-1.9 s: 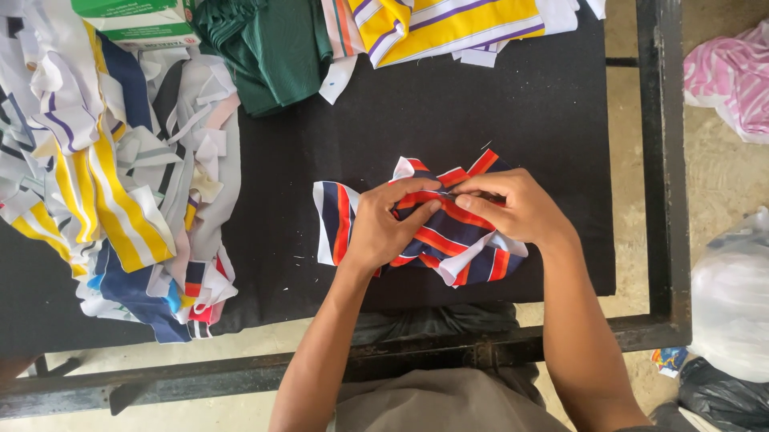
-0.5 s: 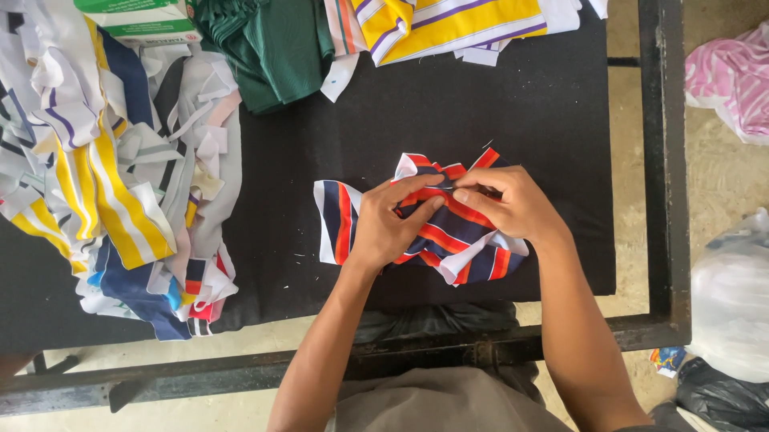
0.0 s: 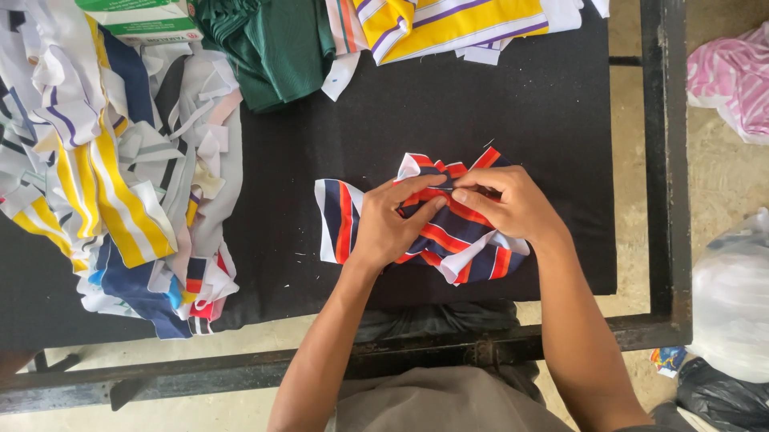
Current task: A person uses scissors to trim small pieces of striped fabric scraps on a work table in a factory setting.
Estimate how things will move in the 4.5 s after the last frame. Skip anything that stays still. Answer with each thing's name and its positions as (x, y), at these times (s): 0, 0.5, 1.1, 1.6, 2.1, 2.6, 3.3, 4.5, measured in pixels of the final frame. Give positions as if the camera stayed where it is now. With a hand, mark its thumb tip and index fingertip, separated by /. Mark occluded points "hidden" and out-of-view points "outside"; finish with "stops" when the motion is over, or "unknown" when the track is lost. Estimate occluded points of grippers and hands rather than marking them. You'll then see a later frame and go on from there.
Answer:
small thread snips with black blades and red handles: (469, 191) (469, 190) (467, 191) (464, 192) (468, 192) (467, 194) (466, 195) (475, 206)
left hand: (445, 200)/(444, 175) (446, 200)/(445, 174) (447, 203)/(447, 178) (447, 205)/(448, 180) (447, 205)/(448, 178) (449, 209)/(451, 178) (450, 215)/(454, 182) (400, 189)/(405, 175)
right hand: (454, 191)/(453, 200) (456, 191)/(451, 196) (452, 194)/(448, 201) (449, 197)/(446, 203) (452, 195)/(447, 200) (449, 200)/(446, 207) (449, 202)/(450, 214) (457, 215)/(453, 210)

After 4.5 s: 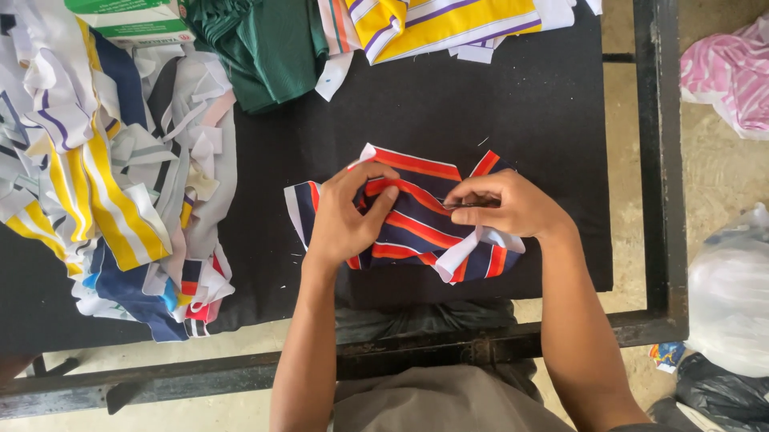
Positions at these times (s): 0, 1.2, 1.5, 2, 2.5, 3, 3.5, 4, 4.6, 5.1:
navy, red and white striped fabric: (415, 220) (424, 228) stops
small thread snips with black blades and red handles: (469, 203) (483, 190) (476, 184) (487, 181) (473, 204) (474, 198) stops
left hand: (393, 187)/(398, 174) (450, 236)/(459, 224) (434, 205)/(456, 206) (431, 206)/(440, 202) (441, 207)/(442, 185) (442, 207)/(443, 183) (443, 208)/(445, 183) (448, 215)/(451, 190) stops
right hand: (451, 212)/(447, 207) (456, 207)/(464, 216) (445, 197)/(448, 205) (466, 180)/(450, 163) (466, 214)/(455, 211) (466, 206)/(462, 209) (466, 207)/(464, 210) (457, 210)/(457, 216) stops

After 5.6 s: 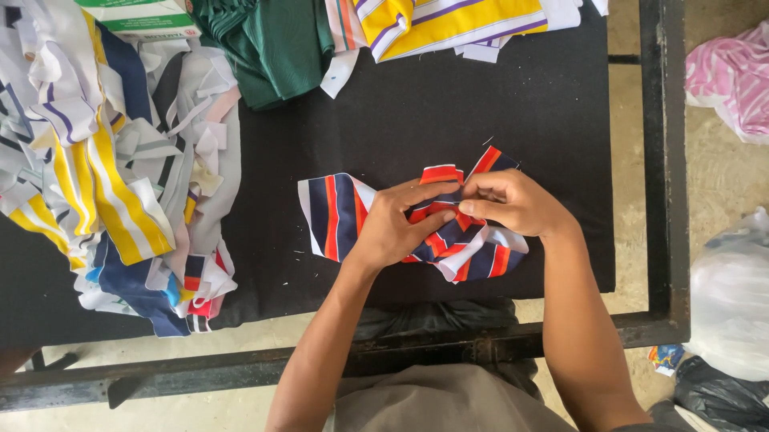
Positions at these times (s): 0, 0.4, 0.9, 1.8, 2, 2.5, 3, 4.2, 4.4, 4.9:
left hand: (455, 215)/(458, 184) (453, 213)/(457, 178) (448, 211)/(454, 177) (450, 210)/(455, 174) (448, 210)/(455, 174) (430, 211)/(453, 169) (419, 185)/(425, 162) (445, 204)/(448, 175) (449, 211)/(454, 181) (449, 221)/(458, 183)

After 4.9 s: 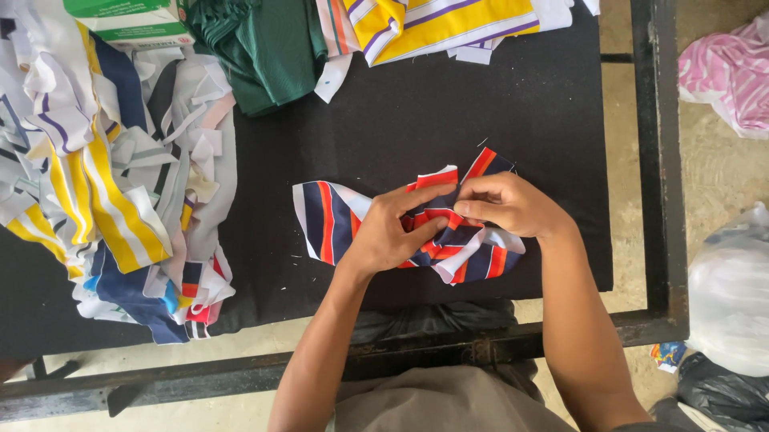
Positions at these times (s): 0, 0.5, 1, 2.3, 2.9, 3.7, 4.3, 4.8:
left hand: (445, 224)/(453, 187) (446, 223)/(453, 184) (444, 224)/(451, 185) (440, 220)/(450, 178) (442, 218)/(450, 176) (438, 218)/(447, 175) (438, 220)/(449, 177) (430, 216)/(443, 173)

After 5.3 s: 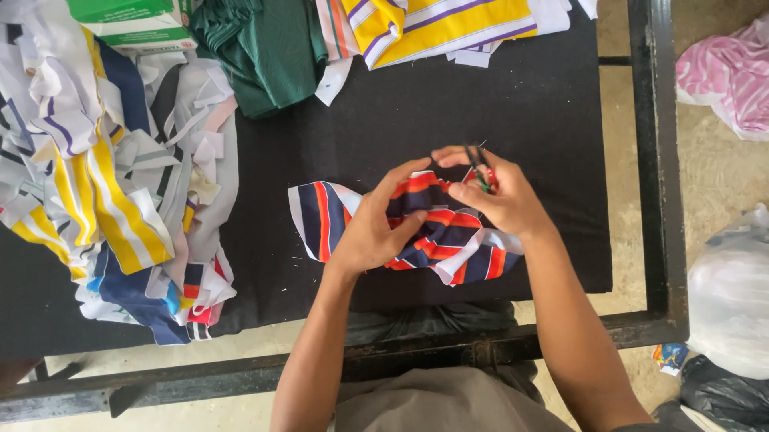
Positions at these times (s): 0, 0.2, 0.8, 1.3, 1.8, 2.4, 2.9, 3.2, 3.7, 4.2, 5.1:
small thread snips with black blades and red handles: (481, 172) (463, 181) (500, 173) (489, 173) (479, 170) (484, 182) (472, 189) (470, 191) (469, 189) (464, 186) (459, 183)
left hand: (417, 216)/(427, 157) (423, 214)/(423, 147) (410, 204)/(411, 202) (449, 227)/(449, 218) (442, 214)/(445, 205) (421, 197)/(434, 185) (421, 193)/(424, 167) (419, 193)/(424, 165) stops
right hand: (444, 201)/(436, 185) (435, 205)/(442, 204) (473, 195)/(477, 197) (456, 188)/(459, 191) (450, 178)/(451, 180) (467, 188)/(464, 178) (455, 195)/(449, 195) (456, 200)/(451, 201) (459, 197)/(452, 203) (455, 192)/(444, 195) (446, 191)/(432, 182)

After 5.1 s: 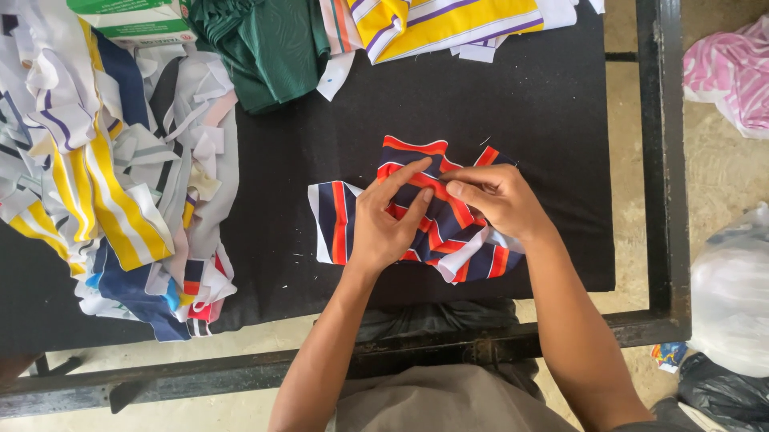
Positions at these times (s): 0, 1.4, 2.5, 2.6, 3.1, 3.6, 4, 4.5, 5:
navy, red and white striped fabric: (431, 215) (430, 213) (432, 215) (431, 214) (429, 214) (421, 219) (421, 217) (440, 235) (434, 228)
small thread snips with black blades and red handles: (465, 181) (465, 180) (461, 180) (460, 180) (464, 179) (468, 203) (477, 212) (544, 214) (506, 212)
left hand: (428, 192)/(428, 157) (423, 188)/(422, 154) (428, 191)/(428, 155) (427, 191)/(427, 155) (426, 188)/(424, 152) (398, 179)/(410, 162) (401, 200)/(413, 180) (411, 252)/(444, 215) (418, 196)/(442, 189)
right hand: (452, 189)/(438, 179) (451, 184)/(437, 178) (446, 185)/(435, 179) (446, 187)/(436, 180) (448, 184)/(438, 179) (448, 212)/(435, 208) (453, 229)/(457, 224) (521, 234)/(518, 228) (482, 231)/(483, 230)

